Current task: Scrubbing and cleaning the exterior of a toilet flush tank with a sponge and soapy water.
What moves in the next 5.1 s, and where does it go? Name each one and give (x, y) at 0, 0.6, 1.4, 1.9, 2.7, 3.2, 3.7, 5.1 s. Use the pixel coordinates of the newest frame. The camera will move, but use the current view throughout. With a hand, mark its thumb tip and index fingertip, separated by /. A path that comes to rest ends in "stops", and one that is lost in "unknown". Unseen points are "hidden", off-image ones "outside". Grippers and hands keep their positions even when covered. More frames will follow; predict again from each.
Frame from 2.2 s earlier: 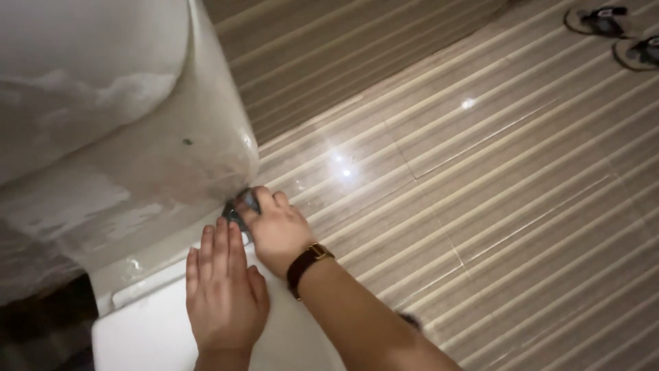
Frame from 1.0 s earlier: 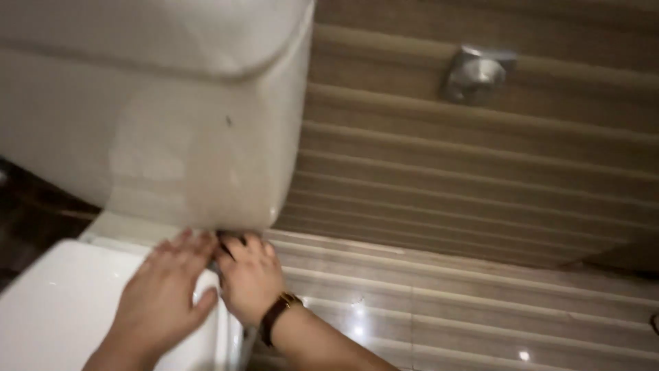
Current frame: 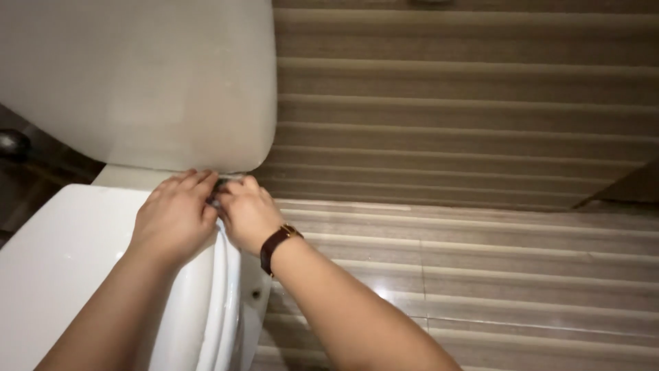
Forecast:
green scrubbing sponge: (223, 187) (295, 137) outside outside outside outside outside hidden
left hand: (207, 205)/(210, 173) (237, 19)/outside outside outside outside outside outside outside
right hand: (220, 210)/(216, 202) (316, 134)/(300, 122) outside outside outside outside outside outside

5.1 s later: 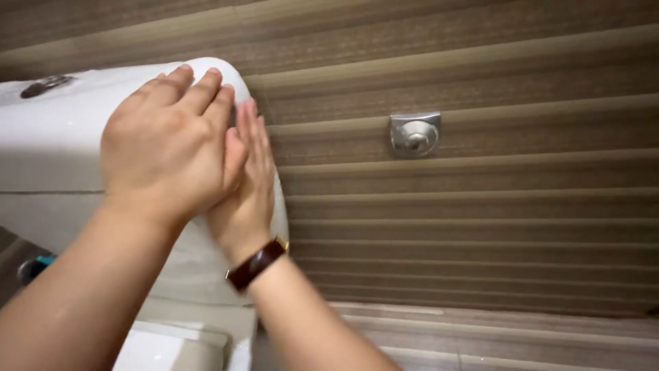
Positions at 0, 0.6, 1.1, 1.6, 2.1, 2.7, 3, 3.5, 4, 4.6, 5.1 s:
green scrubbing sponge: hidden (248, 113) (248, 140) (238, 131) (235, 121) (236, 109) (216, 80) (240, 87) (275, 169) (293, 199) (303, 218)
left hand: (234, 130)/(225, 90) (227, 132)/(226, 93) (220, 133)/(222, 96) (223, 135)/(219, 94) (220, 128)/(221, 93) (216, 137)/(211, 90) (213, 135)/(212, 80) (231, 133)/(219, 94) (244, 148)/(241, 98) (271, 193)/(271, 143) (285, 202)/(283, 154)
right hand: (215, 150)/(236, 116) (204, 160)/(225, 122) (236, 161)/(258, 130) (234, 141)/(239, 107) (198, 167)/(210, 125) (203, 151)/(210, 107) (210, 121)/(221, 74) (244, 101)/(246, 72) (272, 181)/(281, 157) (291, 212)/(297, 188) (299, 234)/(307, 205)

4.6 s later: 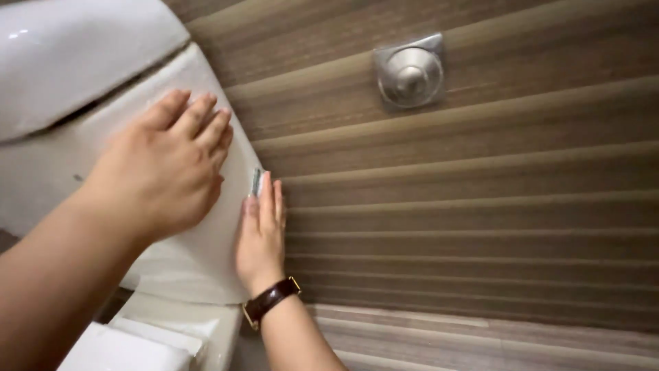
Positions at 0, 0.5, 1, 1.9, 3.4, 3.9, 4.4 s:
green scrubbing sponge: (257, 185) (266, 206) (252, 218) (289, 230) (258, 201) (259, 249) (223, 213)
left hand: (217, 173)/(219, 119) (236, 184)/(237, 133) (235, 188)/(239, 138) (245, 211)/(251, 162) (239, 206)/(244, 158) (224, 322)/(239, 271) (229, 304)/(232, 240)
right hand: (251, 199)/(265, 174) (257, 222)/(273, 192) (238, 242)/(254, 201) (283, 237)/(293, 225) (237, 219)/(256, 184) (252, 270)/(261, 238) (203, 246)/(238, 208)

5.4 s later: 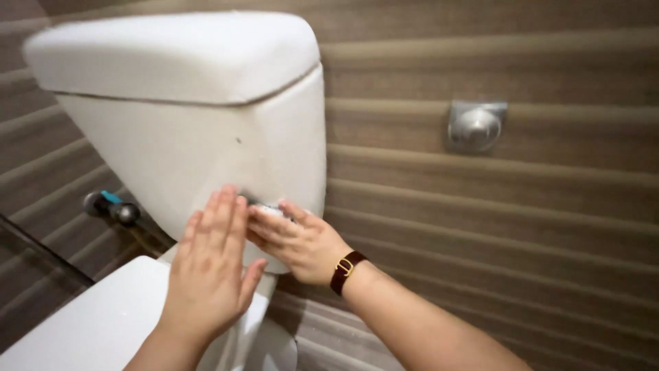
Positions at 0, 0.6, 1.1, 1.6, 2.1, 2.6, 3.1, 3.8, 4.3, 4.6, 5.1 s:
green scrubbing sponge: (261, 209) (167, 180) (127, 158) (88, 137) (150, 187) (157, 206) (137, 197) (110, 185) (61, 145) (134, 203) (75, 160)
left hand: (264, 259)/(238, 199) (201, 232)/(151, 179) (144, 226)/(98, 184) (134, 235)/(89, 199) (102, 240)/(52, 198) (57, 234)/(15, 174) (77, 218)/(38, 167) (97, 223)/(65, 183) (86, 226)/(46, 181) (89, 229)/(62, 186) (84, 227)/(51, 182)
right hand: (281, 242)/(246, 219) (199, 239)/(160, 204) (158, 209)/(117, 175) (124, 193)/(81, 162) (175, 231)/(134, 214) (173, 254)/(157, 232) (118, 236)/(101, 203) (130, 234)/(106, 201) (80, 204)/(43, 158) (147, 248)/(134, 222) (88, 217)/(63, 175)

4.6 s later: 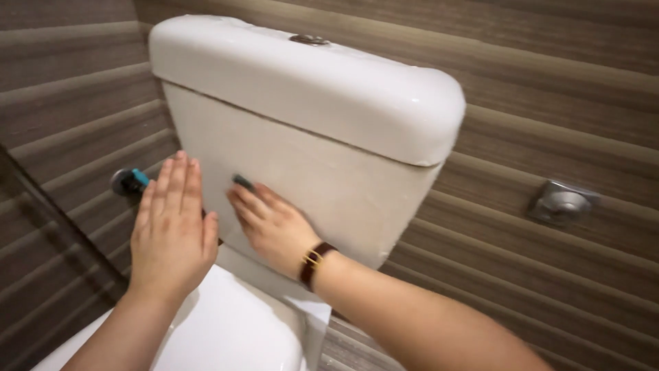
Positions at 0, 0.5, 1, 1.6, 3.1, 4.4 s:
green scrubbing sponge: (242, 188) (195, 133) (233, 166) (213, 154) (203, 174) (186, 150)
left hand: (212, 212)/(192, 163) (195, 205)/(170, 153) (183, 201)/(166, 140) (182, 209)/(158, 143) (153, 209)/(126, 153) (169, 207)/(136, 156)
right hand: (253, 236)/(238, 207) (201, 196)/(182, 148) (247, 223)/(220, 182) (227, 196)/(197, 156) (217, 219)/(185, 188) (197, 201)/(168, 166)

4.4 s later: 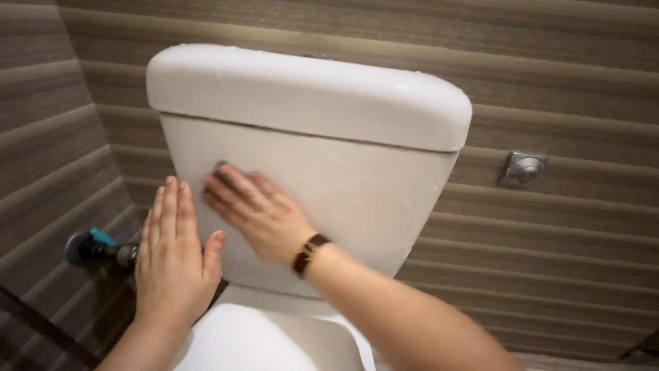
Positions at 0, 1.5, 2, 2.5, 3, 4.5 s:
green scrubbing sponge: (220, 174) (273, 235) (238, 240) (227, 216) (275, 251) hidden
left hand: (219, 230)/(179, 185) (248, 233)/(220, 185) (244, 243)/(217, 197) (240, 251)/(214, 208) (279, 275)/(262, 234) (277, 289)/(254, 262)
right hand: (237, 223)/(206, 193) (287, 274)/(261, 254) (258, 278)/(239, 261) (240, 260)/(220, 231) (274, 297)/(268, 283) (252, 284)/(251, 292)

